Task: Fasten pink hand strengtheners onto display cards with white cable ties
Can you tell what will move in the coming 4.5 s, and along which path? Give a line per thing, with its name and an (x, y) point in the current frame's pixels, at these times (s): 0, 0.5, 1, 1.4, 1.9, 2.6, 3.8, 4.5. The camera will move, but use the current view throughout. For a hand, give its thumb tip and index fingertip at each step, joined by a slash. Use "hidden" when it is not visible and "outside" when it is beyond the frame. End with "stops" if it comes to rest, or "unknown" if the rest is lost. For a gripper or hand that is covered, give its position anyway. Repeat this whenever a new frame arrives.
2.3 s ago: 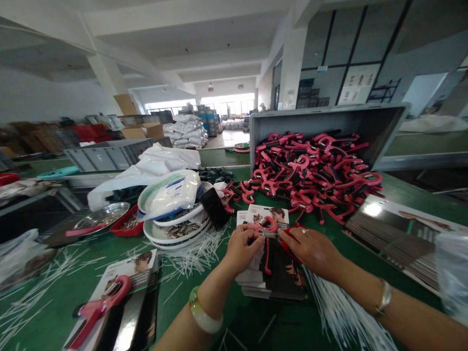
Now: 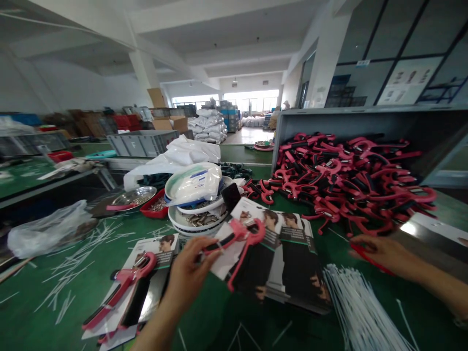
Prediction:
pink hand strengthener on display card: (241, 248) (138, 269) stops
red-handled scissors: (362, 252) (381, 263) (390, 269) stops
printed display card: (294, 258) (294, 258) (290, 252) (287, 248) (288, 250) (290, 250) (286, 247) (295, 252)
white cable tie: hidden hidden hidden hidden (358, 265) (365, 246) (320, 252) (288, 251)
right hand: (353, 246)/(349, 245) (381, 263)/(374, 263) (343, 271)/(344, 275) (344, 271)/(344, 276) (351, 268)/(349, 274) (377, 236)/(375, 240) (325, 250)/(328, 255) (317, 245)/(313, 246)

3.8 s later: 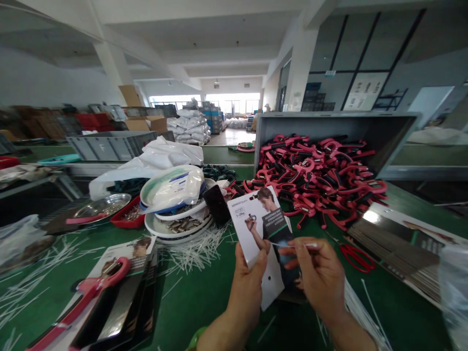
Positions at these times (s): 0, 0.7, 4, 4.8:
printed display card: (265, 244) (274, 248) hidden hidden
white cable tie: (294, 246) (268, 247) (249, 249) (255, 243)
right hand: (298, 243)/(301, 248) (293, 239)/(290, 240) (254, 252)/(249, 257) unknown

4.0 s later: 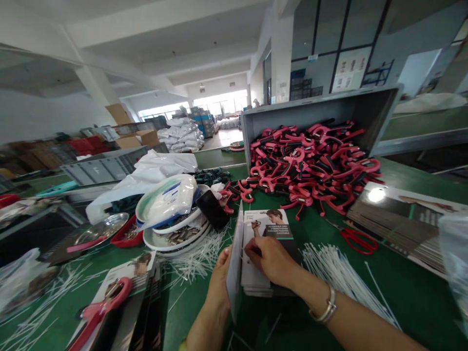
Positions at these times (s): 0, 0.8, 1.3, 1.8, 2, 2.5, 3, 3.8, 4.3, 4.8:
printed display card: hidden hidden (269, 256) (271, 257) (270, 255) (272, 248) (267, 245) (260, 248) (260, 246) (268, 245)
white cable tie: (244, 251) (247, 244) (250, 240) (259, 237) (259, 233) hidden hidden (255, 227) stops
white cable tie: hidden hidden hidden hidden hidden hidden (321, 238) (279, 243) (274, 241) (282, 250)

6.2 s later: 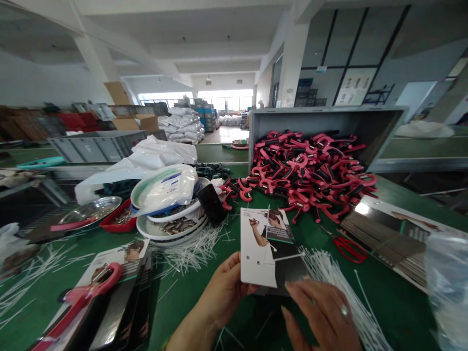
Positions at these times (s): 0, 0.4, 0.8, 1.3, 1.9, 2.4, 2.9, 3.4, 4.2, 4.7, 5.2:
printed display card: (271, 250) (271, 250) (272, 250) (271, 252) (269, 250) (273, 240) (288, 222) (290, 223) (261, 236) (268, 247) (272, 247)
white cable tie: (285, 258) (286, 259) (284, 261) (279, 267) (279, 267) (259, 255) (289, 227) (290, 235) (278, 248) (271, 256) (271, 256)
pink and black hand strengthener: hidden hidden hidden hidden hidden hidden hidden hidden hidden (301, 205) (290, 199)
left hand: (257, 259)/(257, 257) (259, 260)/(259, 258) (257, 259)/(257, 256) (256, 272)/(254, 268) (253, 260)/(246, 264) (267, 253)/(264, 255) (291, 228)/(288, 234) (295, 235)/(288, 240) (253, 242)/(245, 236) (251, 249)/(244, 233) (253, 255)/(248, 230)
right hand: (290, 301)/(286, 284) (301, 282)/(301, 259) (307, 263)/(299, 256) (297, 257)/(305, 281) (291, 276)/(292, 266) (286, 271)/(278, 254) (307, 246)/(300, 233) (307, 244)/(300, 238) (276, 263)/(262, 252) (305, 208)/(302, 205) (284, 191)/(286, 185)

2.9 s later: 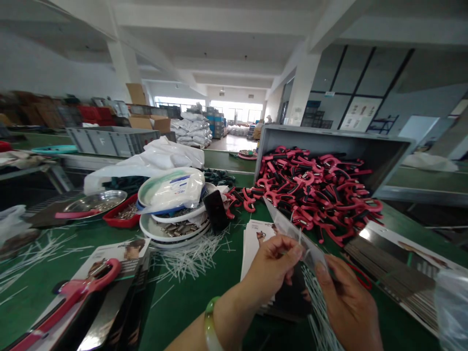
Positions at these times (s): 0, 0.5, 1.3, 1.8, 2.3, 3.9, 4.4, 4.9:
printed display card: (296, 239) (298, 240) (268, 250) (272, 262) (276, 262) hidden (273, 264) (274, 265)
white cable tie: (301, 244) (302, 252) (288, 265) (279, 272) (279, 272) hidden hidden hidden
pink and black hand strengthener: hidden hidden hidden (306, 223) (295, 215) (267, 260) stops
left hand: (304, 245)/(298, 251) (308, 253)/(298, 257) (263, 255)/(252, 247) (254, 262)/(248, 244) (256, 269)/(252, 241) unknown
right hand: (316, 266)/(309, 252) (317, 264)/(308, 257) (283, 280)/(268, 266) (310, 227)/(307, 222) (289, 206)/(291, 201) (279, 272)/(278, 265) (286, 274)/(272, 258) (274, 273)/(272, 273)

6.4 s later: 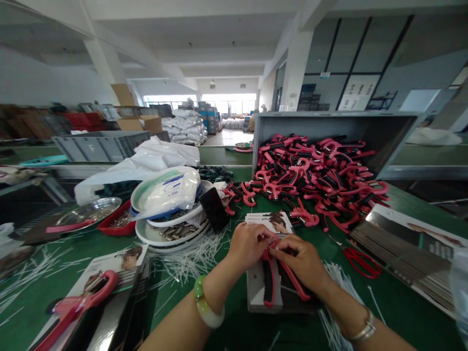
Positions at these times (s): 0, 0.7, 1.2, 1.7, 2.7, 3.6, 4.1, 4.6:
white cable tie: (271, 242) (275, 245) (276, 244) (275, 245) (280, 246) hidden hidden hidden
pink and black hand strengthener: (276, 259) (276, 259) (276, 259) (276, 259) (278, 260) (269, 252) (271, 256) (278, 256)
left hand: (273, 238)/(277, 240) (271, 242)/(280, 244) (269, 242)/(277, 244) (269, 242)/(277, 244) (275, 244)/(278, 243) (269, 253)/(267, 238) (271, 246)/(267, 243) (286, 305)/(292, 289)
right hand: (272, 246)/(275, 253) (273, 248)/(279, 256) (273, 247)/(279, 257) (273, 248)/(278, 257) (276, 246)/(275, 246) (277, 257)/(271, 261) (279, 263)/(273, 269) (300, 285)/(290, 263)

